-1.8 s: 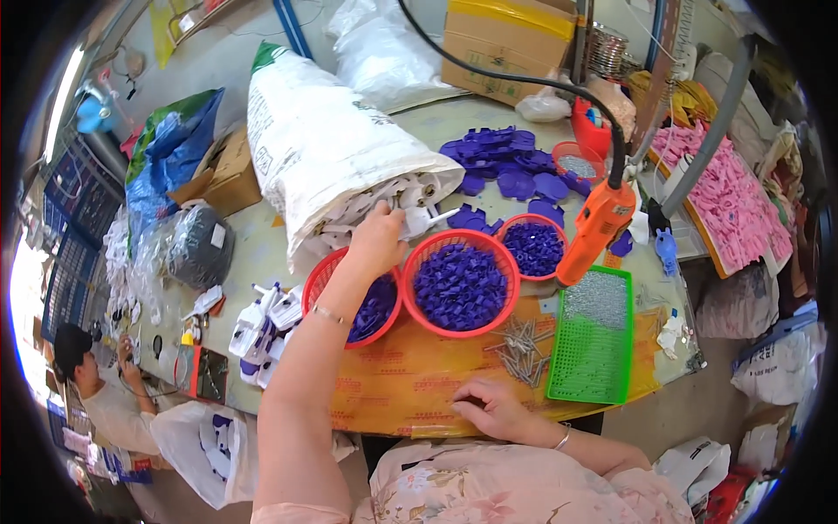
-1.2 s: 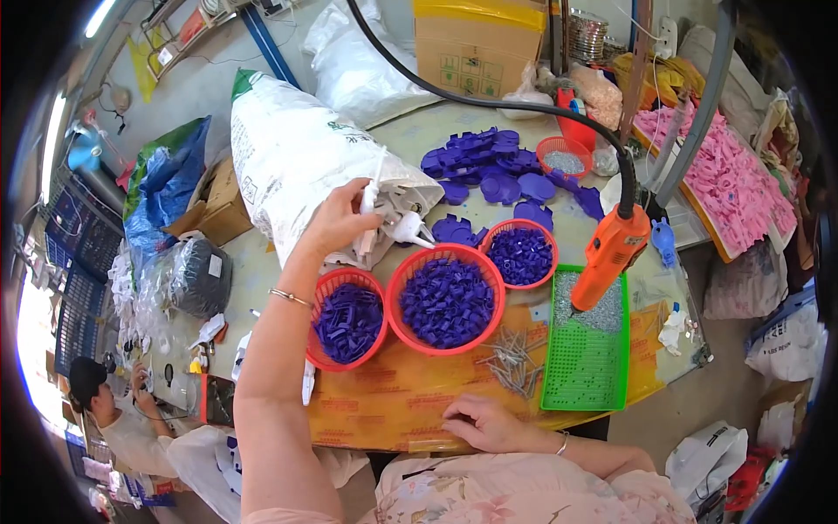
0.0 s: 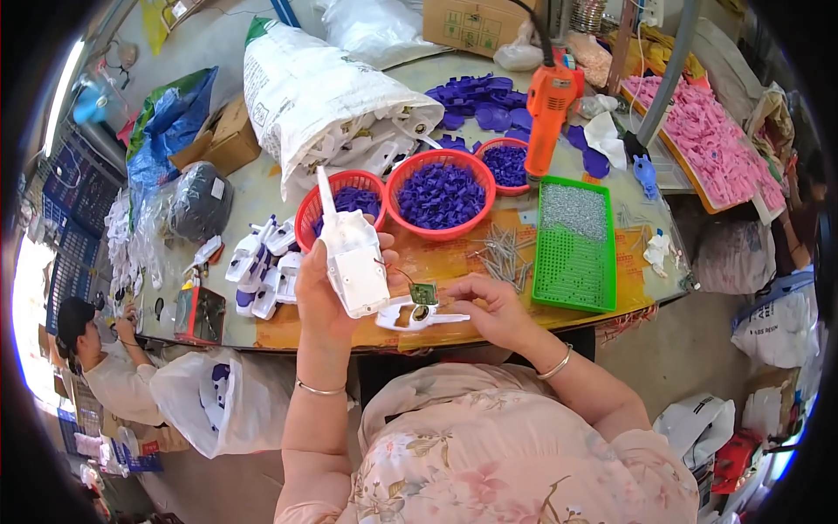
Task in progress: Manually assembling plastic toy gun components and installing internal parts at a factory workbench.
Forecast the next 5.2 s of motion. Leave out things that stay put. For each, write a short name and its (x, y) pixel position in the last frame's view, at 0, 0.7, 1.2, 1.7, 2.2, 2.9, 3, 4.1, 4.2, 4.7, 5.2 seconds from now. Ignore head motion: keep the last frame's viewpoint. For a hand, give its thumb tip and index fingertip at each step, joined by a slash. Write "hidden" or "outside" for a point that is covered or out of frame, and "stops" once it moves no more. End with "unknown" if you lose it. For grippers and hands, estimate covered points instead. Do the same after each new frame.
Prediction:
white toy gun shell with circuit board: (354, 259) (355, 292) (416, 295) (403, 309) (417, 305) (429, 320) (429, 320) (432, 324) (434, 323) (453, 314) (471, 313)
white toy gun shell with speaker: (416, 316) (410, 319) (439, 326) (444, 329) (455, 329) (468, 338) (468, 339) (465, 345) (468, 343) (489, 323) (504, 314)
orange electric screwdriver: (550, 111) (550, 111) (550, 111) (550, 111) (550, 111) (550, 111) (550, 111) (550, 111) (550, 111) (550, 111) (586, 158)
left hand: (315, 241)/(368, 217) (328, 281)/(364, 256) (419, 302)/(423, 270) (412, 318)/(424, 289) (410, 287)/(431, 287) (421, 313)/(437, 291) (421, 316)/(437, 291) (417, 323)/(438, 297) (420, 321)/(442, 297) (441, 313)/(463, 290) (458, 312)/(478, 289)
right hand: (460, 307)/(448, 295) (436, 320)/(429, 297) (447, 297)/(436, 288) (448, 300)/(441, 291) (453, 287)/(450, 281) (454, 300)/(457, 293) (454, 302)/(457, 294) (447, 307)/(449, 301) (452, 303)/(451, 293) (598, 155)/(618, 116) (576, 212)/(563, 180)

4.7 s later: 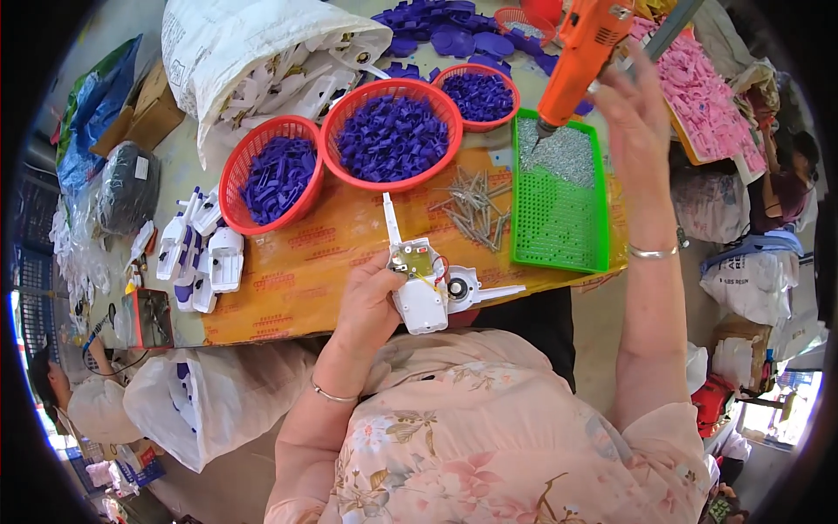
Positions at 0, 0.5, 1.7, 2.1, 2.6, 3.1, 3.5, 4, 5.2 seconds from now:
white toy gun shell with circuit board: (418, 282) (438, 278) (448, 283) stops
white toy gun shell with speaker: (462, 290) (478, 277) (485, 279) (486, 280) hidden hidden hidden hidden hidden
orange electric screwdriver: (583, 59) (623, 106) (626, 152) (643, 155) (596, 189) (568, 192) (570, 198) (567, 204) (581, 214)
left hand: (404, 283)/(427, 251) (424, 278)/(445, 247) (431, 279)/(449, 247) (433, 279)/(452, 247) (439, 277)/(459, 247) (441, 276)/(461, 246) unknown
right hand: (603, 93)/(623, 50) (583, 167)/(564, 121) (568, 168)/(585, 159) (580, 169)/(597, 156) (489, 262)/(506, 226) (469, 262)/(488, 219) (465, 261)/(489, 223) (464, 264)/(484, 232) (485, 271)/(504, 231)

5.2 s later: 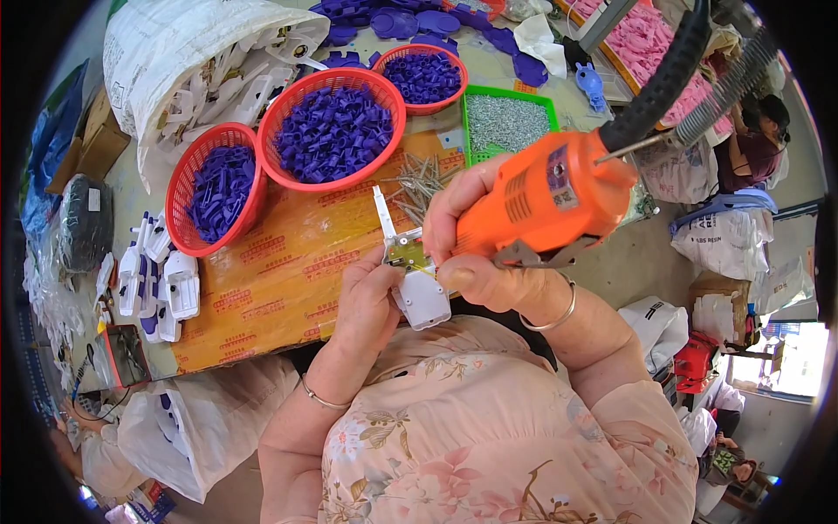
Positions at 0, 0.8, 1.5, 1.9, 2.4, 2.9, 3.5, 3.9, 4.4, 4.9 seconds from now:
white toy gun shell with circuit board: (415, 278) (395, 271) (384, 288) (386, 289) (378, 290) (377, 289) (383, 297) (386, 300) (390, 306) (392, 310)
white toy gun shell with speaker: hidden (441, 270) (428, 301) hidden hidden hidden hidden hidden hidden hidden
orange electric screwdriver: (543, 199) outside stops
left hand: (401, 274)/(419, 239) (377, 275)/(400, 231) (365, 283)/(384, 249) (370, 284)/(386, 251) (368, 277)/(374, 248) (361, 274)/(354, 252) (365, 277)/(357, 262) (364, 276)/(365, 268) (365, 281)/(370, 277) (360, 276)/(370, 272)
right hand: (438, 275)/(458, 224) (563, 235)/(587, 158) (386, 261)/(381, 240) (386, 266)/(381, 254) (390, 266)/(374, 249) (388, 272)/(373, 256) (391, 277)/(376, 265) (394, 281)/(378, 270) (401, 281)/(385, 273) (401, 281)/(384, 272)

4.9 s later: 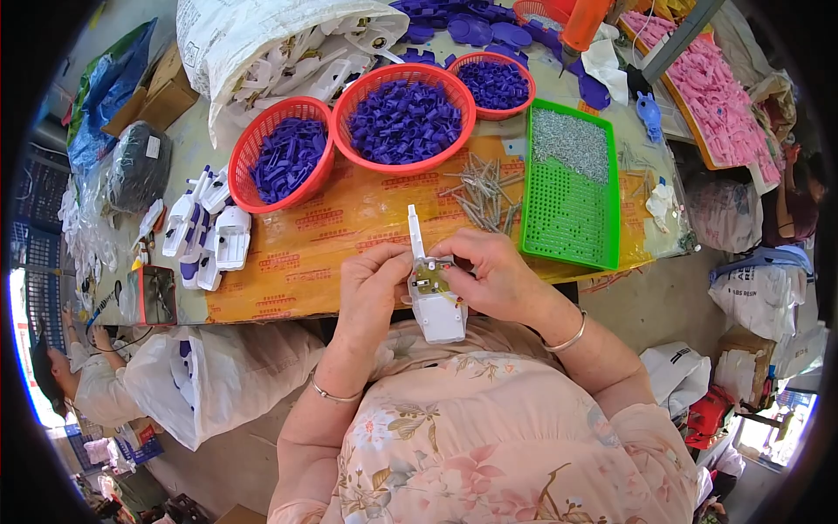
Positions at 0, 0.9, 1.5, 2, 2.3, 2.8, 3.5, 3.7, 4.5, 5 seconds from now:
white toy gun shell with circuit board: (435, 296) (393, 282) (406, 294) (409, 293) (410, 293) (412, 292) (409, 286) (419, 280) (425, 272) (430, 271)
white toy gun shell with speaker: hidden (429, 268) (437, 268) (440, 265) (442, 263) (444, 263) (453, 288) (462, 281) (468, 274) (470, 273)
thin metal spring: hidden hidden hidden hidden hidden (455, 210) (446, 210) (435, 222) (461, 194) (439, 218)
left hand: (410, 258)/(420, 257) (365, 242)/(372, 249) (382, 252)/(390, 256) (387, 252)/(397, 251) (387, 255)/(400, 249) (389, 254)/(400, 255) (392, 242)/(408, 238) (413, 227)/(426, 230) (425, 227)/(433, 223) (428, 226)/(435, 219)
right hand: (449, 271)/(434, 259) (476, 207)/(467, 196) (483, 225)/(489, 224) (481, 221)/(480, 220) (471, 215)/(475, 213) (474, 215)/(474, 211) (461, 212)/(452, 213) (450, 222)/(441, 223) (478, 208)/(475, 199) (451, 231)/(449, 232)

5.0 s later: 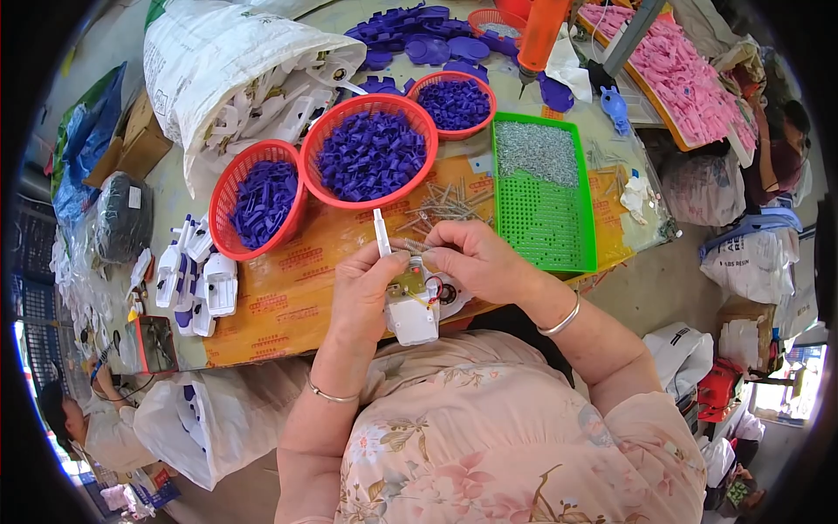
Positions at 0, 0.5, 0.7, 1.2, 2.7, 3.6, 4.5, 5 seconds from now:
white toy gun shell with circuit board: (411, 299) (408, 312) (407, 310) (416, 314) (436, 341) stops
white toy gun shell with speaker: (450, 296) (451, 311) (448, 311) (456, 308) (477, 336) stops
thin metal spring: (414, 246) (424, 242) (436, 228) (438, 248) (420, 290) (419, 291) hidden hidden
left hand: (404, 256)/(410, 248) (403, 263)/(408, 260) (400, 262)/(409, 258) (394, 265)/(406, 243) (413, 286)/(432, 291) (416, 289)/(434, 290) (405, 293)/(423, 304) (407, 293)/(422, 308)
right hand: (427, 258)/(425, 259) (433, 260)/(434, 259) (450, 238)/(455, 238) (435, 266)/(430, 258) (416, 278)/(421, 277) (412, 278)/(424, 279) (503, 257)/(530, 221) (537, 76)/(544, 30)

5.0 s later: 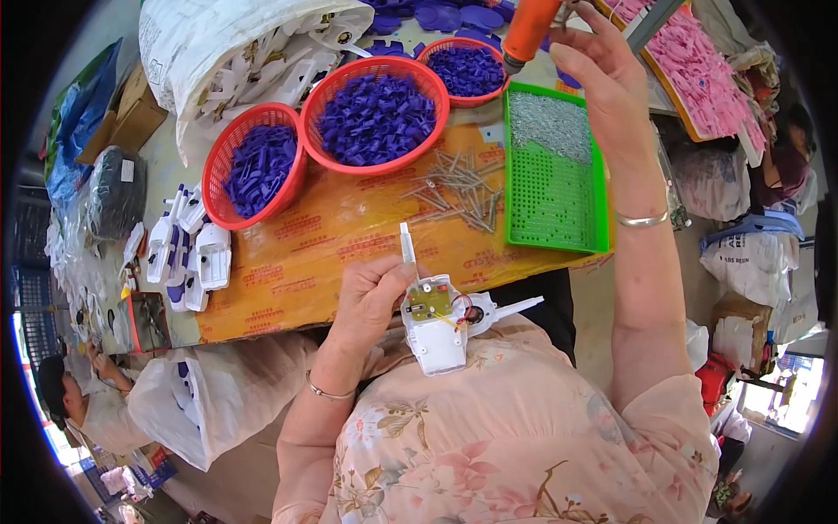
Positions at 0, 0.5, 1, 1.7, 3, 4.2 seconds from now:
white toy gun shell with circuit board: (435, 321) (432, 314) (437, 297) (437, 300) (444, 301) (434, 311)
orange electric screwdriver: (530, 26) (516, 41) (611, 104) (606, 137) (538, 174) (507, 203)
left hand: (410, 265)/(426, 281) (407, 260)/(421, 274) (406, 244)/(421, 257) (408, 246)/(424, 262) (422, 244)/(433, 260) (423, 243)/(438, 257)
right hand: (559, 44)/(567, 1) (498, 64)/(492, 19) (569, 149)/(569, 136) (541, 161)/(561, 148) (426, 278)/(454, 184) (405, 278)/(430, 210)

